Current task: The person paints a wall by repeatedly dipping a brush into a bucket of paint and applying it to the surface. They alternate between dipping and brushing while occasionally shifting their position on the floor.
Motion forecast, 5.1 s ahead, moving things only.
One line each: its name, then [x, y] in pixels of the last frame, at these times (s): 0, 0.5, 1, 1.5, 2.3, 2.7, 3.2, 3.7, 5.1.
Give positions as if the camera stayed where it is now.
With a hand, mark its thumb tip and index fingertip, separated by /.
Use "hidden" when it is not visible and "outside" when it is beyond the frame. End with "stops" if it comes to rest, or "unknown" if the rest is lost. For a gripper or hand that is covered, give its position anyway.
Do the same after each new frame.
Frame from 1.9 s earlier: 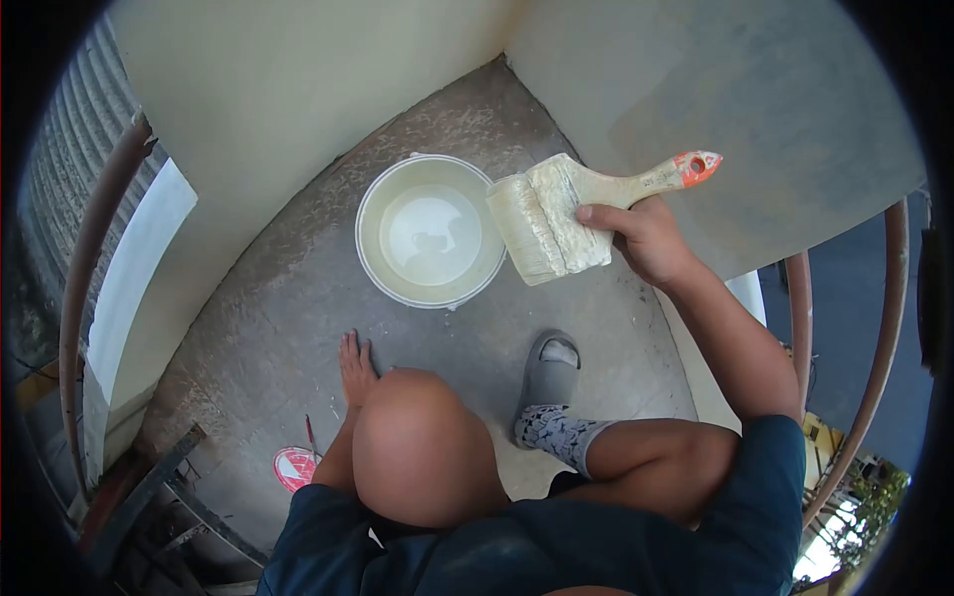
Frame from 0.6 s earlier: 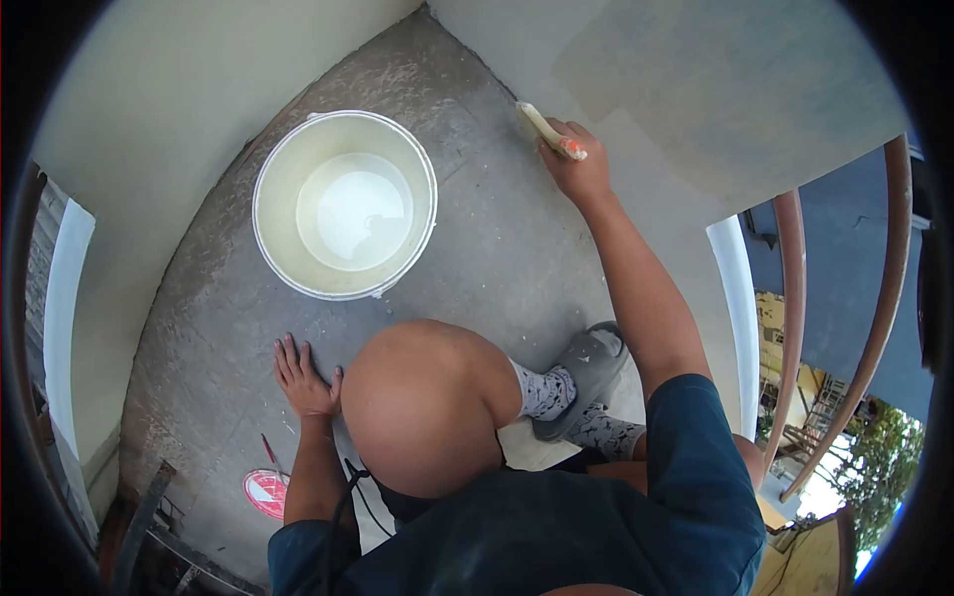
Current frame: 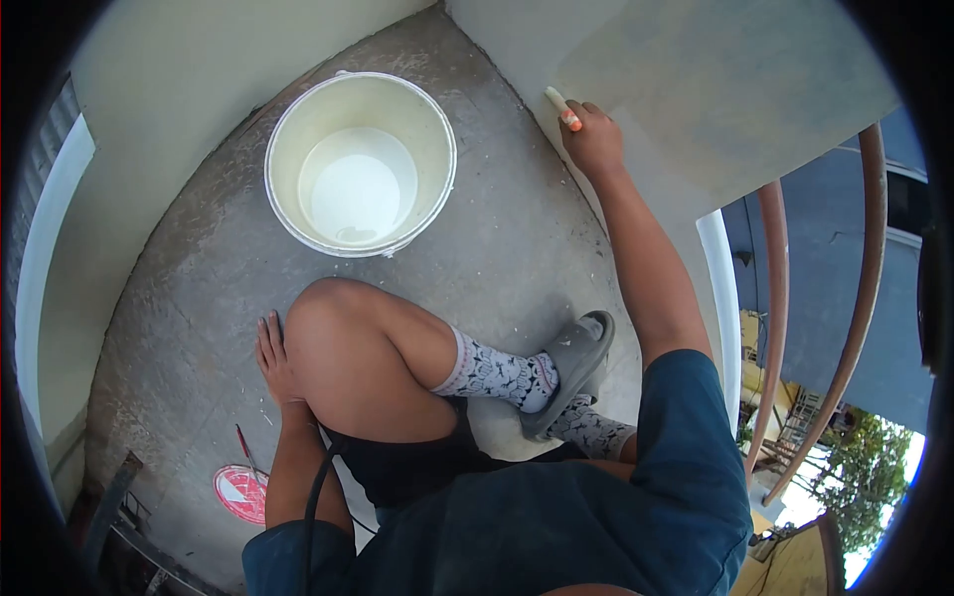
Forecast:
wide paintbrush with orange-tipped handle: [563, 109] [607, 119] [612, 129] [424, 130] [341, 162] [338, 163] [340, 163] [411, 120] [336, 157]
right hand: [566, 120]/[568, 104] [608, 123]/[614, 108] [619, 131]/[622, 115] [397, 147]/[404, 98] [338, 193]/[328, 168] [337, 190]/[324, 168] [342, 188]/[326, 169] [416, 120]/[409, 85] [322, 183]/[314, 153]

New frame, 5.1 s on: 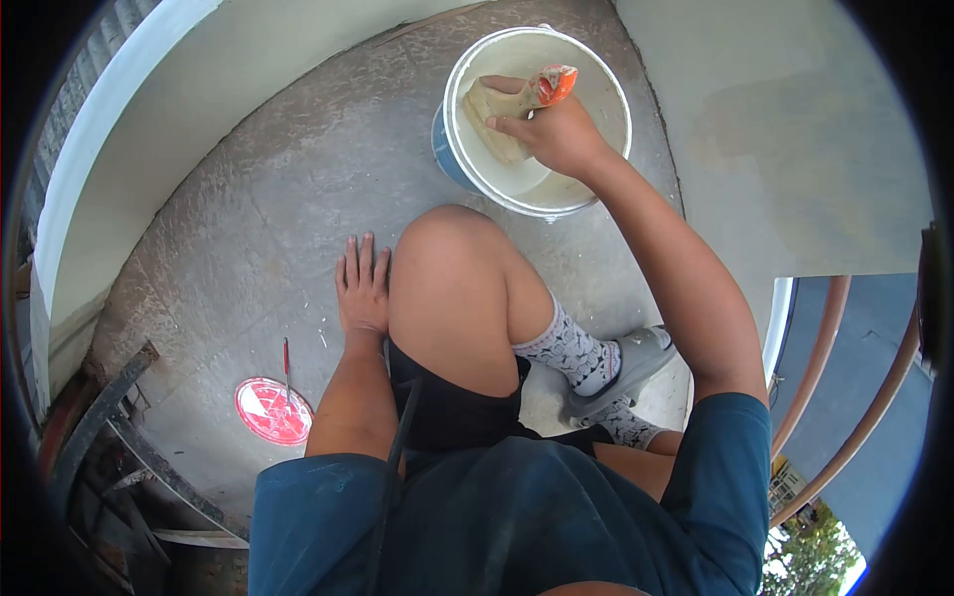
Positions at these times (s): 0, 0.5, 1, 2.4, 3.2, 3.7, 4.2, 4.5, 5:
wide paintbrush with orange-tipped handle: [514, 104] [511, 104] [648, 128] [679, 138] [643, 131] outside hidden outside hidden
right hand: [494, 123]/[488, 90] [489, 124]/[486, 88] [656, 118]/[638, 106] [662, 135]/[656, 107] [613, 140]/[620, 115] outside unknown

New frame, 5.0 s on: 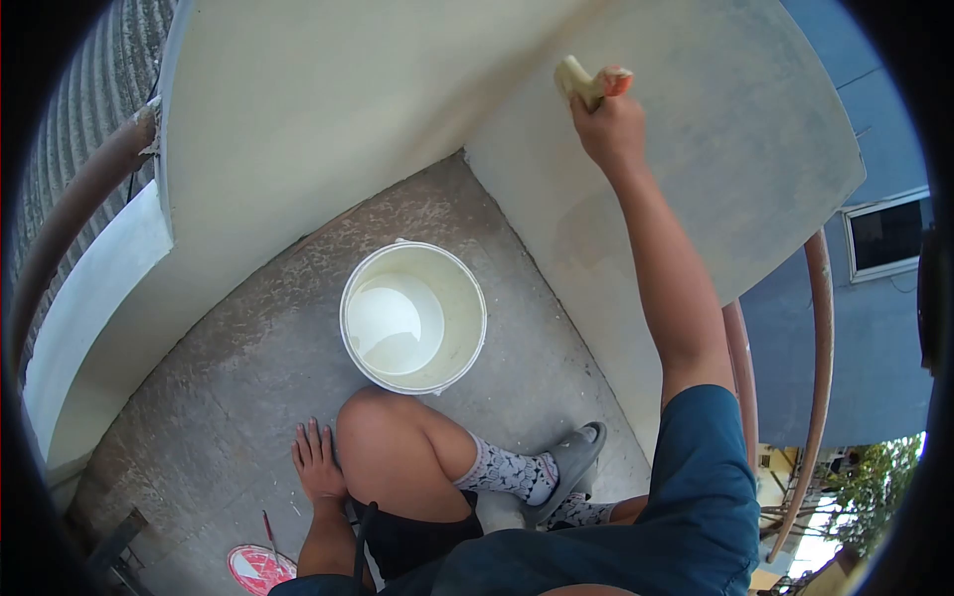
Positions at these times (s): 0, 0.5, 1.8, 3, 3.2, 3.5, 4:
wide paintbrush with orange-tipped handle: [587, 83] [657, 31] [534, 172] [553, 179] [664, 139] [568, 174] [538, 204]
right hand: [577, 97]/[594, 95] [631, 30]/[646, 41] [536, 183]/[543, 177] [567, 181]/[573, 172] [649, 140]/[658, 137] [579, 174]/[589, 172] [551, 214]/[551, 210]

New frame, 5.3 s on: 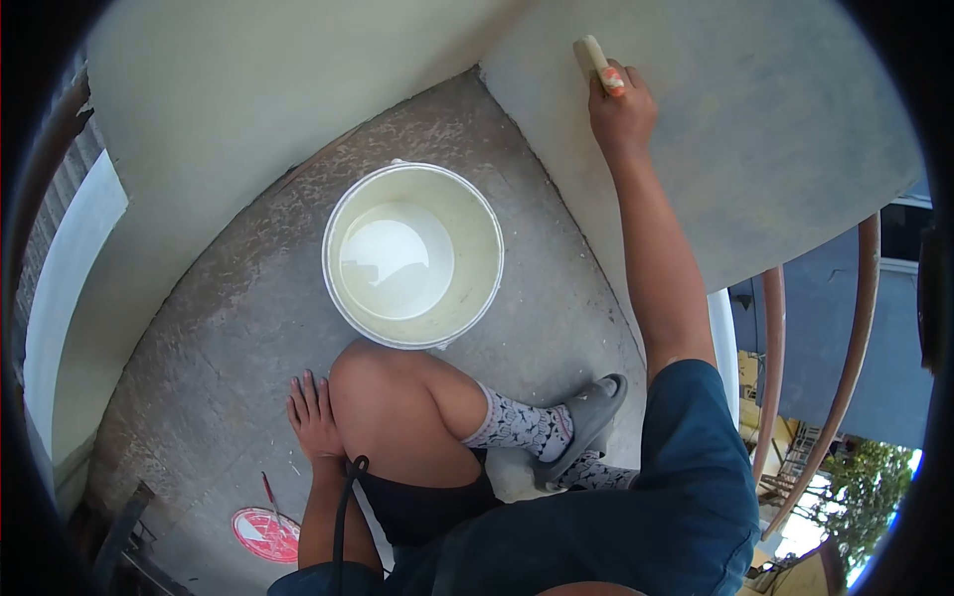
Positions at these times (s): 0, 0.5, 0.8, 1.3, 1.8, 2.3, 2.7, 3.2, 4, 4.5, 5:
wide paintbrush with orange-tipped handle: [598, 64] [559, 11] [562, 34] outside [527, 5] [493, 59] outside [473, 62] outside [646, 271] [612, 307]
right hand: [589, 82]/[592, 69] [563, 28]/[567, 21] [548, 41]/[560, 41] [589, 12]/outside [549, 22]/[547, 11] [513, 57]/[507, 48] outside [496, 69]/[498, 68] outside [655, 272]/[659, 252] [622, 314]/[613, 292]

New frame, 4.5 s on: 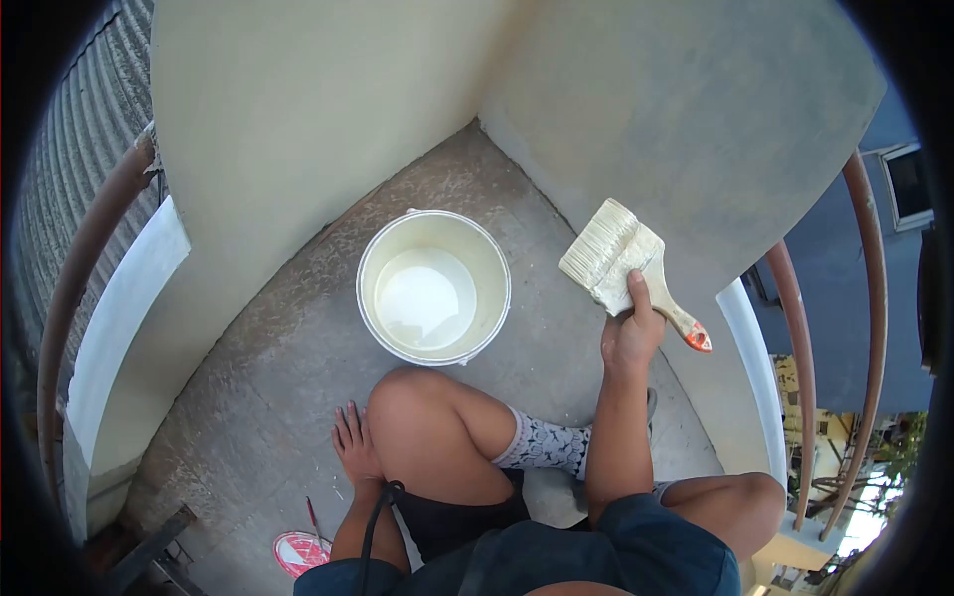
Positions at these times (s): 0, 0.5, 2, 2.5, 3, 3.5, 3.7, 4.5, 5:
wide paintbrush with orange-tipped handle: [632, 271] [614, 313] [454, 270] [424, 265] [425, 266] [483, 274] [515, 260] [486, 276] [517, 277]
right hand: [638, 270]/[643, 253] [623, 318]/[615, 300] [438, 287]/[426, 248] [416, 282]/[404, 249] [413, 287]/[408, 254] [472, 281]/[465, 239] [533, 250]/[512, 235] [455, 294]/[469, 258] [481, 295]/[491, 260]

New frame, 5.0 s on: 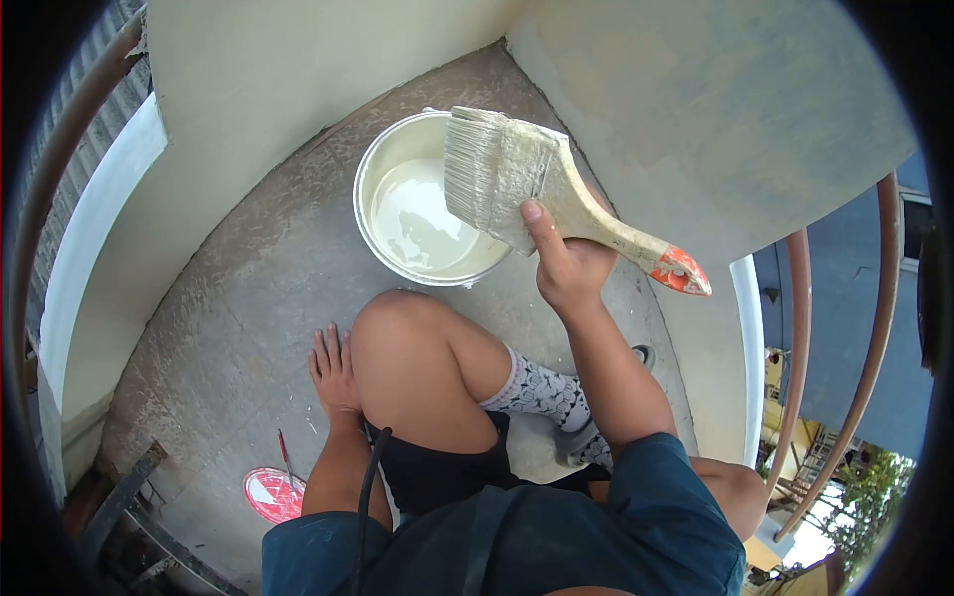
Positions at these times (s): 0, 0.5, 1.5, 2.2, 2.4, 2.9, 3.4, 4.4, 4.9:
wide paintbrush with orange-tipped handle: [555, 194] [541, 184] [684, 221] [664, 187] [695, 208] [713, 202] [734, 233] [752, 249] [758, 255]
right hand: [512, 208]/[524, 171] [506, 201]/[519, 175] [670, 223]/[679, 213] [662, 193]/[666, 183] [678, 197]/[687, 188] [700, 193]/[709, 184] [722, 217]/[733, 210] [741, 237]/[753, 231] [749, 246]/[758, 241]

